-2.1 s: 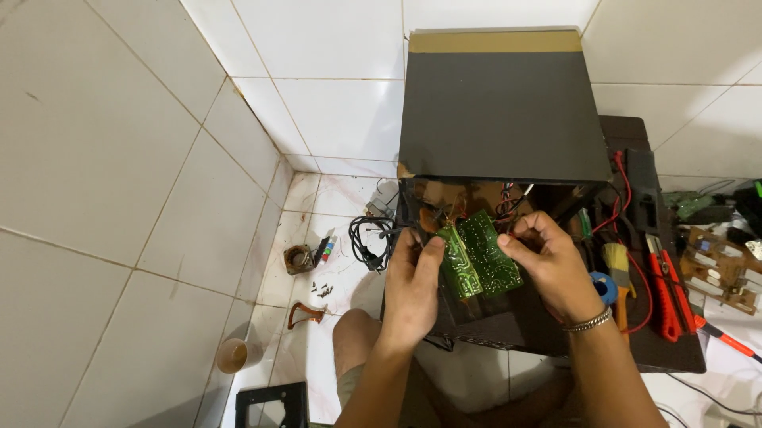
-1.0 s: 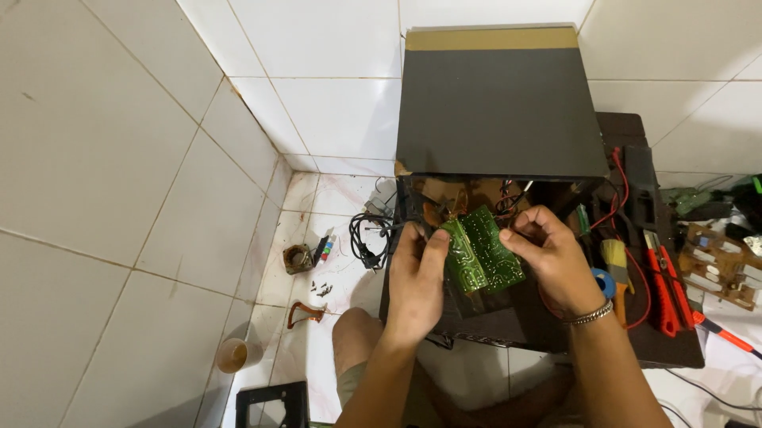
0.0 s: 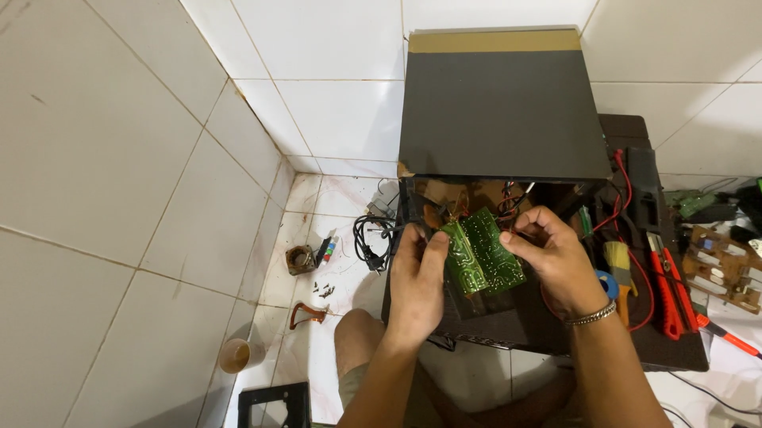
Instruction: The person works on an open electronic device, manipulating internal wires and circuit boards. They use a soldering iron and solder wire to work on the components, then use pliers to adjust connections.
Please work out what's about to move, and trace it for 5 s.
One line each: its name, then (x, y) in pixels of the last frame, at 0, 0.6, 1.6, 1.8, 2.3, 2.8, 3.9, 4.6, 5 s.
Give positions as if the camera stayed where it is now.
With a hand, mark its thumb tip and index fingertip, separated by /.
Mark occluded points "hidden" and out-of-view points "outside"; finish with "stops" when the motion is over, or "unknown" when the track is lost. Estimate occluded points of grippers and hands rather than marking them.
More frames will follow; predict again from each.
black panel with circuit boards and transformer: (481, 267) (460, 251) (466, 251) (465, 249) (465, 253) (467, 253) (470, 256) (472, 247) (473, 243)
left hand: (441, 232)/(443, 249) (386, 239)/(378, 230) (405, 235)/(392, 238) (398, 238)/(390, 241) (398, 245)/(401, 248) (397, 244)/(400, 250) (402, 246)/(396, 261) (509, 248)/(488, 246) (484, 243)/(482, 248)
right hand: (494, 239)/(511, 229) (518, 243)/(519, 236) (501, 254)/(529, 229) (499, 251)/(527, 226) (483, 246)/(484, 239) (493, 244)/(497, 224) (497, 246)/(506, 245) (518, 258)/(500, 245) (497, 256)/(506, 242)

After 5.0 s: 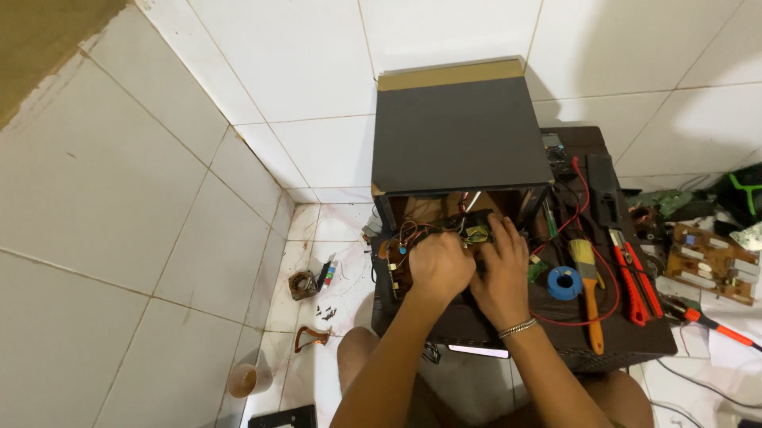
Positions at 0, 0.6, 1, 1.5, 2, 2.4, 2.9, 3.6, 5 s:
white twist tie: hidden (463, 242) (462, 246) (461, 243) (464, 251) (457, 249) (459, 244) (459, 237) (381, 258)
left hand: (456, 252)/(455, 257) (467, 261)/(469, 262) (460, 255)/(459, 253) (464, 263)/(466, 268) (463, 254)/(457, 254) (452, 262)/(456, 261) (448, 249)/(448, 250) (448, 234)/(455, 241) (369, 273)/(376, 280)
right hand: (469, 264)/(475, 250) (478, 258)/(472, 254) (465, 271)/(472, 248) (477, 255)/(475, 255) (468, 263)/(475, 259) (461, 263)/(457, 258) (474, 260)/(492, 235) (471, 280)/(477, 272) (454, 258)/(449, 254)

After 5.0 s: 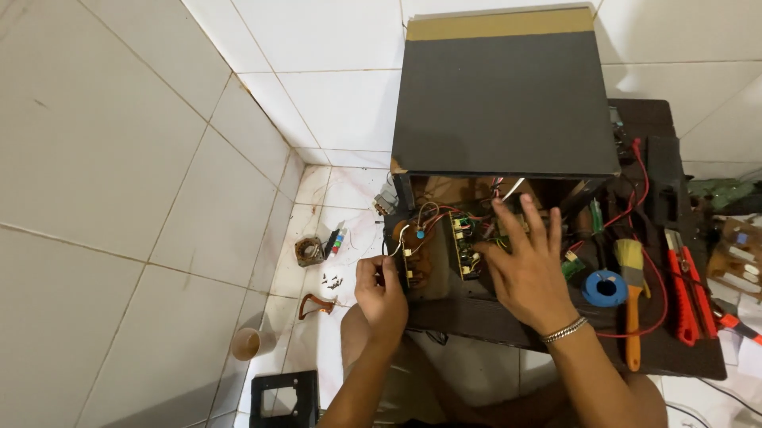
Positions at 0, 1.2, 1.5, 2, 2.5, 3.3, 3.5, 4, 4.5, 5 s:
white twist tie: (399, 241) (393, 201) (490, 100) stops
left hand: (385, 258)/(392, 266) (385, 198)/(381, 189) (466, 105)/(458, 109) (380, 241)/(375, 230) (393, 243)/(390, 235) stops
right hand: (486, 251)/(480, 245) (494, 247)/(491, 230) (495, 246)/(490, 229) (481, 243)/(512, 225) (494, 237)/(527, 222) (488, 212)/(490, 209) (492, 219)/(482, 212) (477, 217)/(477, 215) (479, 216)/(476, 209) (483, 224)/(482, 222)

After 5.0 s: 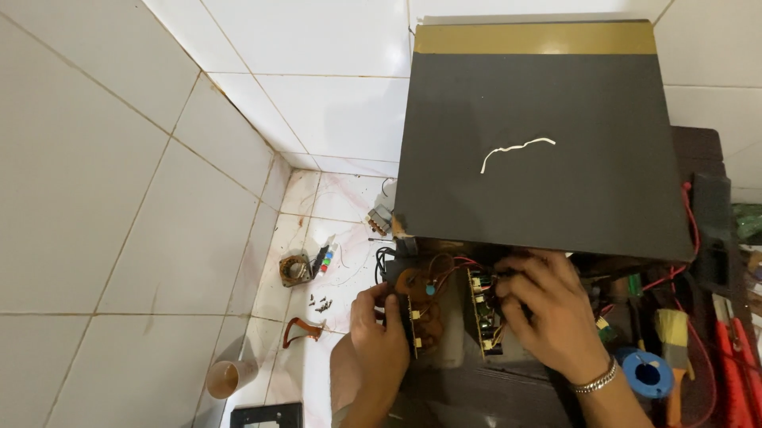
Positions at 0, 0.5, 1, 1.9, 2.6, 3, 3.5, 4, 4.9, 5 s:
black panel with circuit boards and transformer: (482, 316) (484, 312) (487, 309) (486, 320) (485, 318) (487, 321) (505, 338) (498, 330) stops
left hand: (393, 302)/(386, 288) (391, 301)/(384, 288) (393, 298)/(389, 287) (394, 302)/(389, 289) (396, 300)/(390, 286) (397, 302)/(390, 287) (409, 311)/(395, 294) (489, 363)/(486, 333) stops
right hand: (506, 298)/(505, 296) (496, 297)/(498, 287) (499, 286)/(506, 278) (499, 318)/(494, 294) (504, 322)/(488, 298) (510, 325)/(488, 298) (548, 323)/(557, 289) (546, 329)/(562, 286) (543, 324)/(553, 283) (543, 326)/(556, 285)

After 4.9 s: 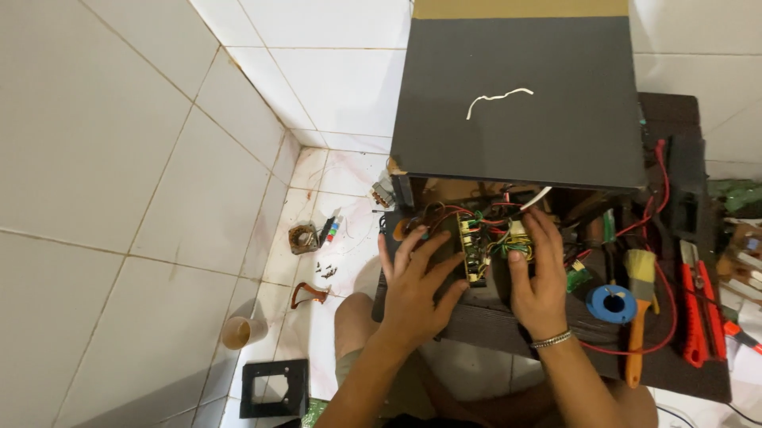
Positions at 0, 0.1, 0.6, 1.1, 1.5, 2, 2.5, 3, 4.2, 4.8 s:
black panel with circuit boards and transformer: (472, 256) (473, 257) (475, 261) (470, 262) (465, 259) (456, 256) (465, 259) (466, 258) (471, 246) (468, 247)
left hand: (469, 278)/(462, 255) (469, 281)/(463, 255) (471, 291)/(443, 240) (411, 303)/(389, 263) (390, 300)/(350, 260) (396, 287)/(343, 258) (394, 286)/(354, 257) (396, 284)/(363, 261) (398, 258)/(370, 239) (393, 271)/(367, 232)
right hand: (515, 249)/(524, 214) (515, 250)/(527, 215) (504, 258)/(537, 215) (499, 271)/(534, 200) (493, 262)/(523, 220) (487, 254)/(512, 224) (495, 258)/(514, 230) (511, 250)/(523, 225) (616, 245)/(541, 219) (587, 243)/(539, 228)

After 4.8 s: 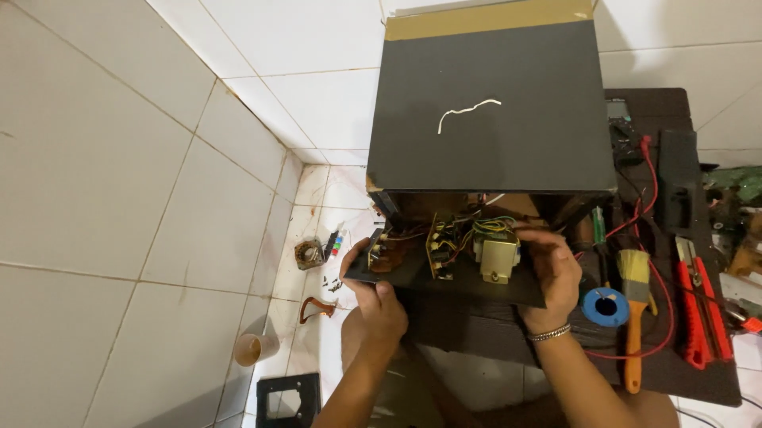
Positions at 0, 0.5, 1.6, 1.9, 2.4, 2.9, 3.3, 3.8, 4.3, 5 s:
left hand: (378, 281)/(355, 245) (378, 278)/(356, 246) (382, 306)/(373, 250) (386, 301)/(375, 249) (387, 300)/(377, 248) (386, 302)/(376, 248) (389, 306)/(378, 253) (396, 304)/(370, 258) stops
right hand: (565, 247)/(520, 234) (554, 242)/(522, 235) (522, 226)/(513, 213) (516, 216)/(507, 208) (519, 219)/(510, 210) (536, 222)/(515, 203) (546, 213)/(527, 210) (531, 208)/(527, 206) (541, 195)/(534, 205) (537, 190)/(528, 206)

